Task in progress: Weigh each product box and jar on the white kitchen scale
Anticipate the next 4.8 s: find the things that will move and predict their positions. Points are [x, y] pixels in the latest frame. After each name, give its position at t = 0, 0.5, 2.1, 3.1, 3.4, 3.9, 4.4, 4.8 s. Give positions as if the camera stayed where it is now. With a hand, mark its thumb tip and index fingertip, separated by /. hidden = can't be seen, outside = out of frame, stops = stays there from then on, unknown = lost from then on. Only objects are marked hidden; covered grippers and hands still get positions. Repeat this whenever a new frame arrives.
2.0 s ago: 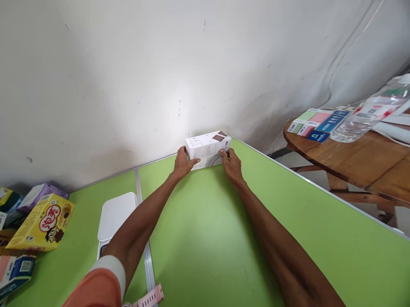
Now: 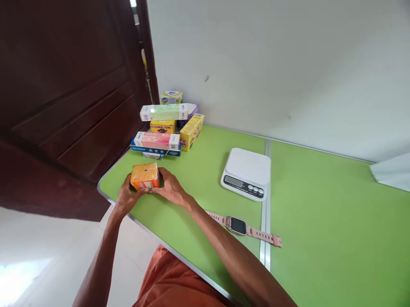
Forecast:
small orange box: [145, 177] [219, 158] [262, 156] [262, 156] [262, 156] [306, 153] outside outside
left hand: [152, 188]/[141, 179] [224, 170]/[210, 151] [228, 152]/[227, 146] unknown
right hand: [149, 193]/[151, 173] [219, 173]/[226, 152] [296, 169]/[278, 163] [292, 169]/[278, 165] [261, 170]/[280, 150] [285, 168]/[299, 150] outside outside

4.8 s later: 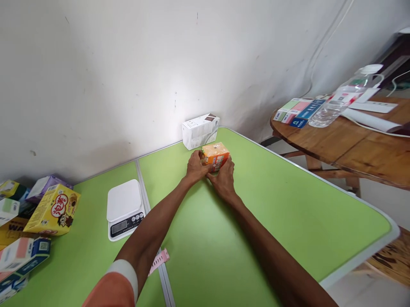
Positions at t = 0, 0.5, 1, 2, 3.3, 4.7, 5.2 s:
small orange box: [215, 156] [218, 139] [214, 141] stops
pink toothpaste box: [14, 254] [14, 254] [14, 254] [31, 260] [135, 193] [135, 193] [127, 193]
left hand: [217, 166]/[205, 153] [212, 192]/[204, 173] [175, 176]/[168, 166] outside [105, 213]/[102, 201] [101, 215]/[100, 201] [108, 212]/[101, 202]
right hand: [203, 167]/[224, 154] [204, 144]/[225, 138] [170, 175]/[178, 165] [35, 266]/[28, 242] [135, 202]/[140, 186] [133, 202]/[141, 182] [132, 198]/[136, 184]

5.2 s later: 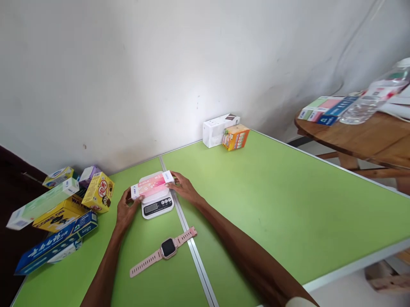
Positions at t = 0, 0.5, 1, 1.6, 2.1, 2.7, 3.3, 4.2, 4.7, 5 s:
pink toothpaste box: [152, 184] [206, 165] [239, 157] [242, 149] stops
blue toothpaste box: [56, 243] [56, 243] [56, 243] [56, 243] [56, 243] [56, 243] [65, 242] [129, 196] [152, 186] [152, 187]
left hand: [143, 195]/[135, 188] [196, 172]/[187, 164] [228, 165]/[221, 157] [233, 157]/[224, 153] [226, 197]/[219, 186] [107, 253]/[110, 245] [48, 244]/[12, 255] [110, 208]/[103, 198] [124, 197]/[128, 191] [119, 201]/[128, 195]
right hand: [164, 183]/[165, 173] [225, 163]/[222, 154] [260, 156]/[259, 151] [249, 148]/[258, 145] [214, 181]/[213, 172] [139, 226]/[137, 221] [91, 238]/[91, 215] [155, 194]/[155, 177] [170, 184]/[173, 168] [185, 170]/[181, 174]

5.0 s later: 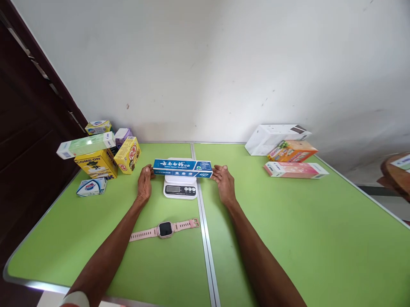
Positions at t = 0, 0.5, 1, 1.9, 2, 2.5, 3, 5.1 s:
blue toothpaste box: [183, 168] [182, 168] [182, 167] [179, 165] [185, 161] [277, 166] [295, 160] [299, 159]
left hand: [147, 168]/[152, 166] [148, 168]/[153, 166] [152, 168]/[152, 164] [166, 167]/[158, 156] [172, 163]/[163, 151] [260, 170]/[248, 156] [280, 165]/[270, 154] [250, 164]/[237, 145]
right hand: [225, 165]/[213, 167] [221, 166]/[209, 169] [220, 166]/[207, 168] [216, 165]/[207, 164] [224, 163]/[214, 164] [346, 172]/[315, 175] [356, 160]/[335, 160] unknown

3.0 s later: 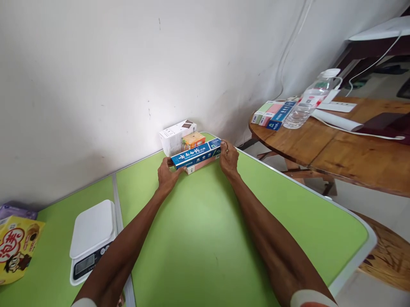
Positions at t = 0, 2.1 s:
left hand: [185, 167]/[174, 160] [138, 197]/[125, 178]

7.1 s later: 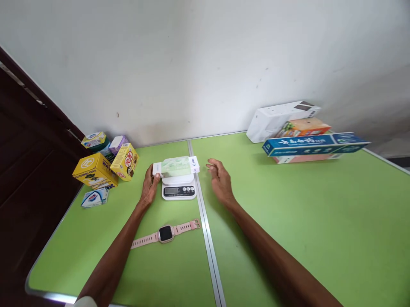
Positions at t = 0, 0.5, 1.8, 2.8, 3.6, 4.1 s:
light green toothpaste box: [176, 167] [174, 165] [314, 133] hidden hidden [278, 150]
white and blue soap box: [95, 198] [95, 198] [95, 198] [95, 198] [104, 201] [151, 182]
left hand: [158, 173]/[155, 164] [166, 174]/[154, 161] [299, 140]/[282, 131] [103, 189]/[134, 189] [102, 212]/[98, 196] [147, 193]/[143, 175]
right hand: [212, 162]/[206, 161] [200, 164]/[196, 160] [371, 122]/[346, 131] [103, 200]/[115, 211] [109, 207]/[110, 196] [155, 188]/[158, 173]

